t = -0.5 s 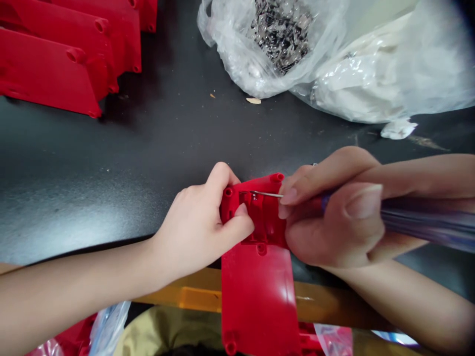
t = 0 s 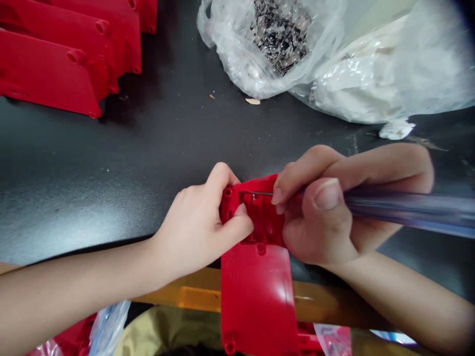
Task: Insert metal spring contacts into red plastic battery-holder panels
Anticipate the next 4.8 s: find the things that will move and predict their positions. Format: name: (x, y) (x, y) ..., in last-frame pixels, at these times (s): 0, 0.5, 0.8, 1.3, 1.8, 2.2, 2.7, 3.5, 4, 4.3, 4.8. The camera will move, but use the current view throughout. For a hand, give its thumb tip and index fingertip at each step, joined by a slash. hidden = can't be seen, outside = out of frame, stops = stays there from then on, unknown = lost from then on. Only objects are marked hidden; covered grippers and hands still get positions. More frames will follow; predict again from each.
red plastic battery-holder panel: (257, 265) (257, 266) (254, 268) hidden hidden (235, 290) (224, 260) (226, 253) (234, 293) (240, 284) (256, 325)
purple-handled flat screwdriver: hidden (379, 206) hidden hidden hidden outside hidden outside outside (404, 355) (368, 347)

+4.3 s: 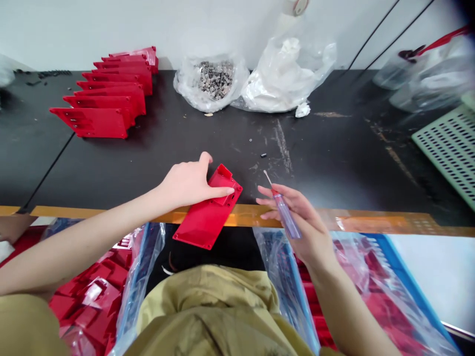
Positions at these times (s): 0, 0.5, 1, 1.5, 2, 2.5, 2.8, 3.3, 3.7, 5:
red plastic battery-holder panel: (210, 210) (208, 207) (194, 200) (191, 205) (194, 217) (197, 229) (197, 224) (196, 215) (199, 214) (195, 254)
purple-handled flat screwdriver: (282, 206) (263, 205) (219, 208) (218, 211) (222, 220) (239, 216) (235, 214) (231, 210) (237, 213) (248, 254)
left hand: (231, 189)/(210, 164) (212, 173)/(215, 172) (189, 195)/(183, 170) (197, 208)/(190, 199) (198, 220)/(199, 212) (197, 211)/(199, 204) (200, 213)/(201, 203) (214, 221)/(202, 207) (221, 226)/(201, 208) (223, 262)/(200, 240)
right hand: (279, 207)/(273, 188) (251, 188)/(250, 197) (215, 195)/(215, 209) (215, 204)/(214, 214) (211, 223)/(212, 231) (224, 216)/(228, 221) (215, 214)/(226, 224) (212, 209)/(230, 224) (220, 213)/(234, 229) (224, 252)/(238, 272)

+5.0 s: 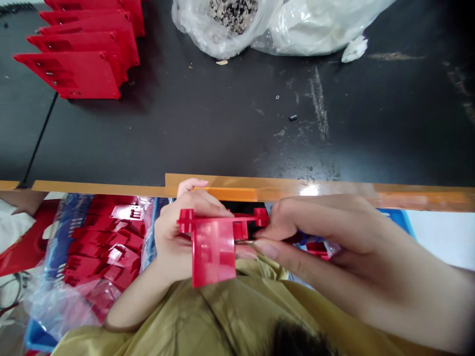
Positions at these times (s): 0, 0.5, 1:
red plastic battery-holder panel: (219, 237) (215, 220) hidden
purple-handled flat screwdriver: (293, 240) (293, 221) (344, 93)
left hand: (254, 246)/(226, 222) (233, 229)/(225, 206) unknown
right hand: (260, 238)/(277, 260) (270, 222)/(277, 235) (317, 109)/(275, 105)

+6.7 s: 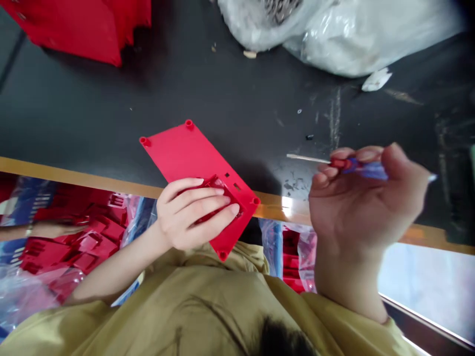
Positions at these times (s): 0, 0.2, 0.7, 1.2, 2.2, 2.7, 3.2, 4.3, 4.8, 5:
red plastic battery-holder panel: (200, 183) (200, 197) (224, 271) (219, 260) (222, 283) (225, 288) (227, 278) (232, 261) hidden hidden
purple-handled flat screwdriver: (358, 167) (373, 183) (325, 244) (303, 264) (293, 278) (304, 286) (306, 280) (310, 259) hidden hidden
left hand: (218, 206)/(234, 206) (216, 205)/(219, 195) (242, 252)/(223, 226) (241, 272)/(228, 240) (266, 310)/(241, 271) (261, 308)/(243, 277) (261, 291)/(241, 271) (269, 269)/(247, 253) unknown
right hand: (392, 146)/(362, 161) (470, 168)/(408, 176) (354, 246)/(315, 228) (306, 263)/(289, 263) (276, 287)/(276, 290) (281, 294)/(297, 308) (289, 287)/(303, 297) (287, 260)/(303, 278) unknown

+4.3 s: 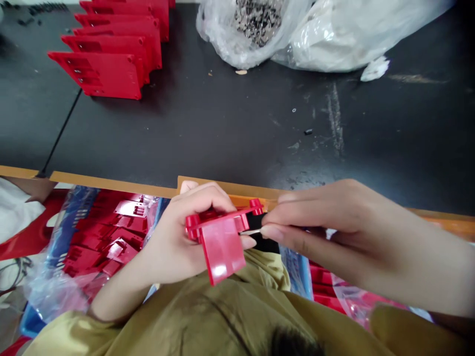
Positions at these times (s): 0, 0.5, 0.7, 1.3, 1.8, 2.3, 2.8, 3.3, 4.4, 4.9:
red plastic battery-holder panel: (223, 235) (222, 194) (223, 162) (214, 100) (215, 98) (216, 106) (209, 111) (223, 114) (223, 132) (222, 142)
purple-handled flat screwdriver: (293, 230) (352, 200) hidden hidden hidden (299, 72) (289, 130) (307, 111) (283, 138) (280, 149)
left hand: (257, 243)/(235, 227) (283, 229)/(231, 203) (285, 190)/(229, 167) (282, 137)/(227, 110) (260, 97)/(224, 81) (246, 102)/(228, 84) (248, 119)/(224, 98) (264, 137)/(230, 110) (260, 179)/(210, 89) (268, 180)/(217, 110)
right hand: (268, 230)/(292, 253) (306, 209)/(356, 240) unknown

